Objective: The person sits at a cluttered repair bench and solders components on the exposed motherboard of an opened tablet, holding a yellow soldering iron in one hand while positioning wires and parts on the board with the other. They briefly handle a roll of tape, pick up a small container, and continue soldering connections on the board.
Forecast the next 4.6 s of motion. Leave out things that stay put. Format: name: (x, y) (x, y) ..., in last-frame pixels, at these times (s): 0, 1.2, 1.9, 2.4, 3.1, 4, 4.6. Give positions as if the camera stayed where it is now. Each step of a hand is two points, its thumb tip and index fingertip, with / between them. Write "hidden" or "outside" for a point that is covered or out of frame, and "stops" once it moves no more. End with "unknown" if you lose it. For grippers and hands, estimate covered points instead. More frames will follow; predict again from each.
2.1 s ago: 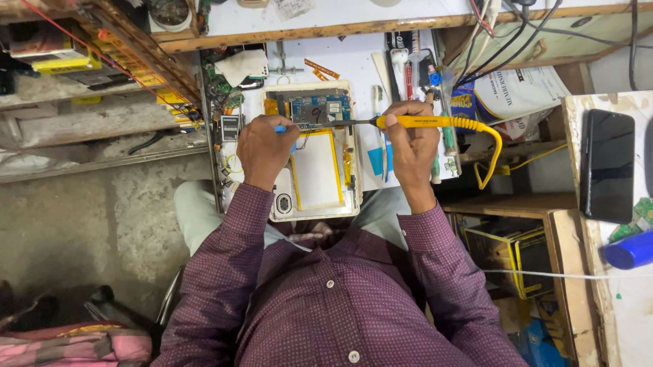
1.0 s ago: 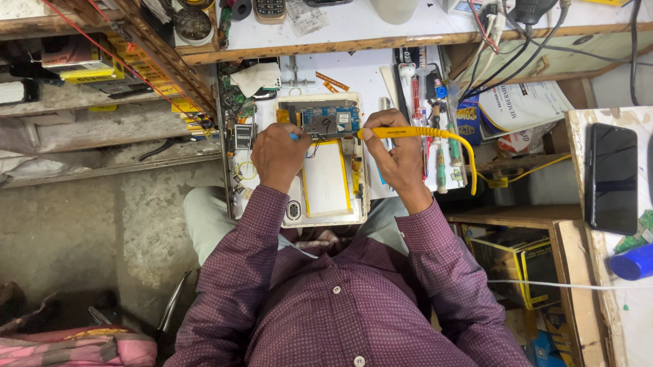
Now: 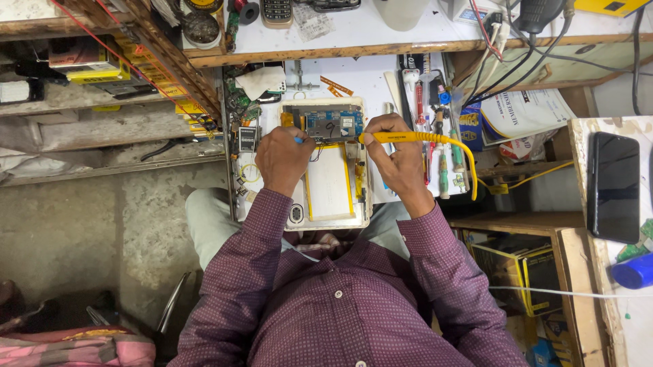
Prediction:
yellow soldering iron: (386, 138) (392, 133) (488, 164) (498, 182) (490, 181) (421, 179) (397, 171)
blue solder wire spool: (298, 141) (298, 140) (327, 109) (370, 79) stops
left hand: (310, 141)/(305, 140) (310, 139)/(305, 142) (341, 87)/(334, 91) (390, 66)/(371, 61) (337, 103)/(342, 92) (312, 155)/(310, 149) (316, 151)/(312, 147)
right hand: (368, 138)/(371, 135) (374, 130)/(379, 129) (489, 157)/(493, 159) (500, 177)/(507, 176) (492, 175)/(499, 174) (417, 181)/(423, 170) (394, 170)/(396, 161)

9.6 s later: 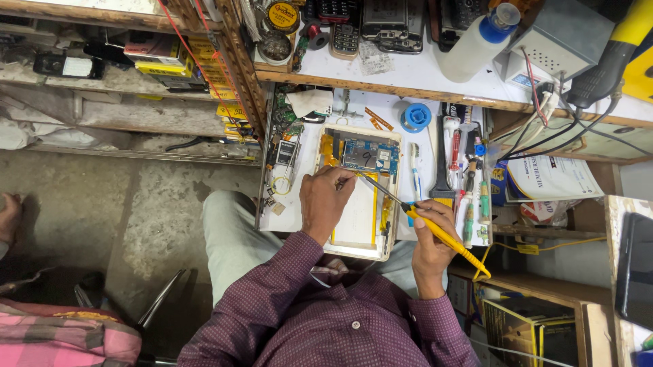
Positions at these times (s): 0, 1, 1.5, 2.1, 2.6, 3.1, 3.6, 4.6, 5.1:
yellow soldering iron: (423, 220) (427, 216) (426, 215) (426, 214) (434, 214) (463, 216) (455, 215) (453, 219) (445, 214)
small round open flux tin: (276, 46) (276, 46) (276, 46) (276, 46) (276, 46) (276, 46) (276, 46) (274, 53) (281, 75)
left hand: (354, 180)/(350, 179) (352, 178)/(351, 176) (353, 178)/(352, 176) (353, 178)/(352, 177) (352, 181)/(351, 177) (351, 185)/(348, 182) (335, 148)/(327, 139) (290, 65)/(261, 47) (296, 88)/(267, 74)
right hand: (416, 219)/(418, 212) (425, 213)/(425, 206) (423, 212)/(423, 206) (423, 212)/(424, 205) (432, 211)/(434, 202) (458, 218)/(465, 207) (442, 232)/(439, 219) (433, 233)/(429, 226) (422, 226)/(421, 220)

